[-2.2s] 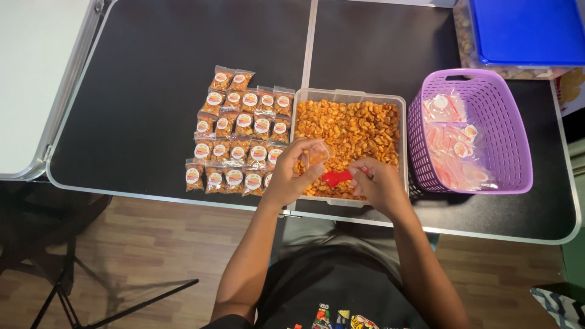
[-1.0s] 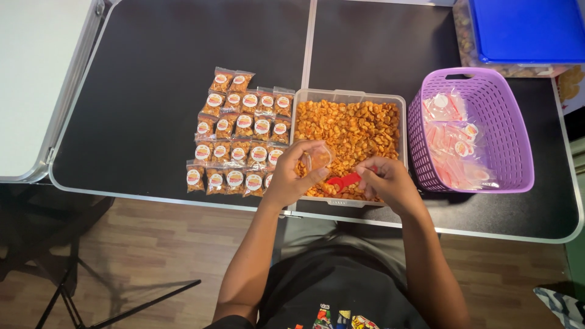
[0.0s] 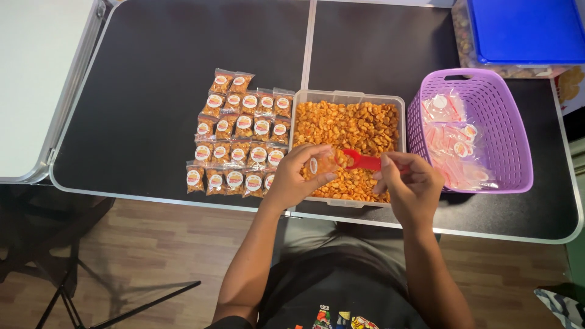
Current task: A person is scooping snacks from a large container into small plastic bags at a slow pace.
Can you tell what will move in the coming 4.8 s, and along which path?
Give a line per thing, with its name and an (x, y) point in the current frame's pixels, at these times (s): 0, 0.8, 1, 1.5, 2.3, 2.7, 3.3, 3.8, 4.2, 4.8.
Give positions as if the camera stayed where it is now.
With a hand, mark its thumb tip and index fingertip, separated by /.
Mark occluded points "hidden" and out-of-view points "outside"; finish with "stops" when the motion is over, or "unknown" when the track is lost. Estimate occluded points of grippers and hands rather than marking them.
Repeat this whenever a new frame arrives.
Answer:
red plastic spoon: (362, 162) (337, 170) (335, 170) (340, 168) (340, 170) (333, 173) (338, 171) (357, 165) (357, 162) (348, 170)
small clear plastic bag with round label: (321, 164) (318, 167) (318, 168) (319, 169) (316, 172) (316, 176) (320, 175) (321, 171) (318, 168) (315, 168)
left hand: (337, 177)/(331, 148) (338, 182)/(332, 151) (338, 182)/(332, 151) (337, 181)/(333, 151) (334, 181)/(335, 151) (339, 190)/(339, 161) (342, 189)/(337, 162) (338, 188)/(330, 155) (332, 180)/(328, 156) (326, 167)/(332, 158)
right hand: (382, 159)/(385, 155) (349, 177)/(339, 175) (348, 180)/(338, 177) (351, 177)/(341, 174) (358, 178)/(349, 179) (348, 177)/(340, 178) (353, 178)/(344, 178) (379, 168)/(373, 167) (372, 161)/(368, 155) (360, 167)/(354, 163)

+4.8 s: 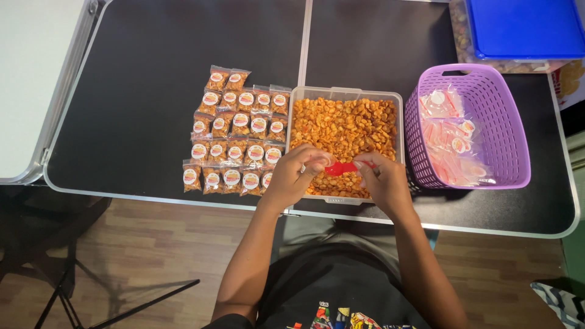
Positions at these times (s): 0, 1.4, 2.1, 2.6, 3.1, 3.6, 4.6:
red plastic spoon: (346, 167) (343, 178) (344, 179) (353, 167) (365, 156) (341, 164) (345, 164)
left hand: (324, 164)/(329, 156) (331, 181)/(323, 151) (335, 181)/(326, 150) (335, 185)/(326, 149) (335, 184)/(325, 151) (336, 183)/(327, 152) (330, 178)/(317, 144)
right hand: (358, 164)/(352, 160) (351, 174)/(344, 172) (355, 170)/(350, 170) (371, 157)/(367, 158) (389, 151)/(387, 148) (354, 174)/(347, 171) (355, 165)/(347, 158)

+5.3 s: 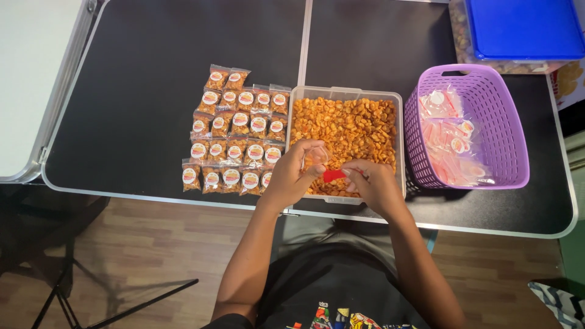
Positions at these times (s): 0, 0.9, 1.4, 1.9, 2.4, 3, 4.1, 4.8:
red plastic spoon: (338, 174) (345, 177) (354, 160) (359, 157) (343, 163) (346, 160) stops
small clear plastic bag with round label: (313, 159) (313, 162) (312, 164) (313, 162) (312, 164) (311, 163) (291, 160) (297, 161)
left hand: (327, 168)/(321, 146) (329, 177)/(318, 147) (330, 177)/(319, 149) (332, 178)/(321, 148) (332, 177)/(321, 148) (330, 175)/(322, 146) (304, 176)/(300, 142) (296, 158)/(309, 141)
right hand: (349, 172)/(340, 169) (354, 167)/(349, 168) (374, 154)/(372, 150) (378, 159)/(378, 152) (354, 172)/(351, 167) (358, 174)/(354, 171) (359, 161)/(357, 157) (356, 163)/(353, 158)

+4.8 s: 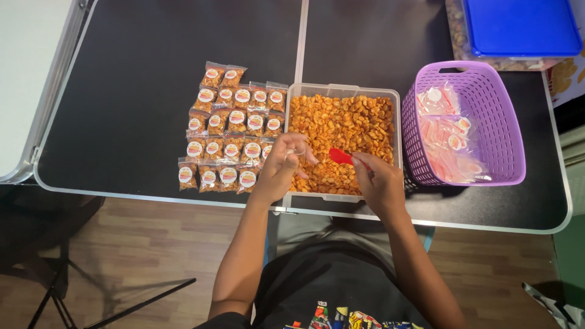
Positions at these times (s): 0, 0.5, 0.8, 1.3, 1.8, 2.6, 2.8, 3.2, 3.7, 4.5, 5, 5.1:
red plastic spoon: (346, 158) (343, 160) (340, 161) (326, 175) (331, 179) (340, 169) (349, 156) (355, 145) (340, 152) (329, 155) stops
small clear plastic bag with round label: (294, 159) (308, 156) (306, 157) (304, 156) (305, 155) (307, 155) (309, 157) stops
left hand: (294, 156)/(307, 139) (328, 163)/(321, 144) (326, 162)/(318, 144) (324, 167)/(314, 143) (326, 170)/(313, 144) (321, 163)/(314, 141) (327, 167)/(317, 141) (329, 170)/(319, 144) (328, 169)/(316, 148) (327, 167)/(314, 158) stops
right hand: (354, 161)/(351, 156) (353, 162)/(349, 158) (349, 164)/(343, 157) (338, 173)/(330, 166) (345, 174)/(337, 171) (354, 162)/(348, 164) (367, 152)/(363, 150) (376, 148)/(372, 143) (354, 161)/(352, 156) (345, 171)/(340, 166) (346, 172)/(338, 171) (350, 171)/(341, 170)

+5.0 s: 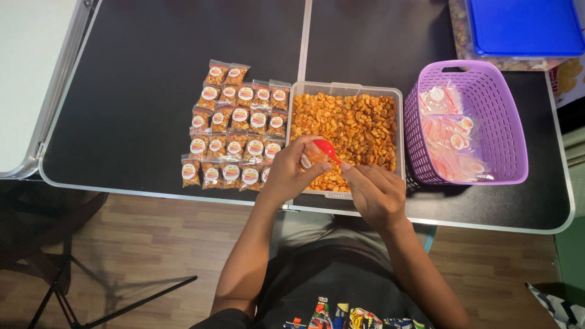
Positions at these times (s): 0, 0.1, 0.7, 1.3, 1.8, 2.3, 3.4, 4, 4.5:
red plastic spoon: (331, 153) (333, 152) (346, 147) (343, 150) (343, 150) (342, 151) (341, 153) (357, 161) (365, 175)
left hand: (330, 167)/(318, 152) (330, 166)/(318, 152) (332, 163)/(321, 140) (329, 164)/(320, 143) (326, 157)/(311, 140) (328, 164)/(309, 138) (328, 165)/(317, 133) (327, 164)/(317, 142) (328, 166)/(314, 142)
right hand: (349, 169)/(341, 168) (353, 168)/(344, 167) (360, 156)/(358, 152) (353, 157)/(352, 153) (354, 157)/(350, 152) (352, 157)/(350, 153) (352, 157)/(348, 153) (369, 160)/(363, 158) (376, 170)/(369, 169)

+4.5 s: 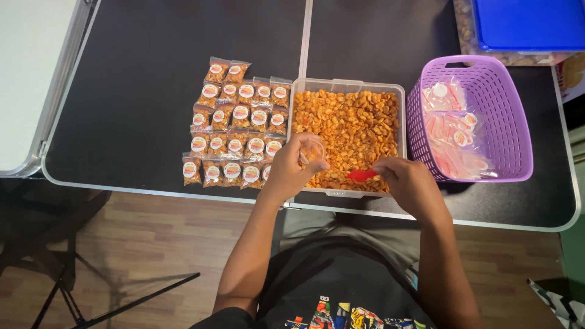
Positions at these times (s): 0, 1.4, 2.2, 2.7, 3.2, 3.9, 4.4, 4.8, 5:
red plastic spoon: (367, 174) (363, 166) (342, 153) (329, 152) (326, 147) (358, 147) (353, 153) (352, 154) (348, 157)
left hand: (329, 165)/(315, 141) (329, 168)/(315, 141) (329, 165)/(320, 142) (329, 165)/(317, 143) (324, 161)/(318, 133) (331, 176)/(327, 146) (338, 172)/(323, 149) stops
right hand: (378, 168)/(371, 167) (380, 159)/(375, 159) (353, 156)/(351, 151) (340, 163)/(333, 156) (347, 164)/(334, 162) (371, 156)/(369, 150) (364, 155)/(360, 152) (362, 159)/(360, 150) (360, 160)/(356, 154)

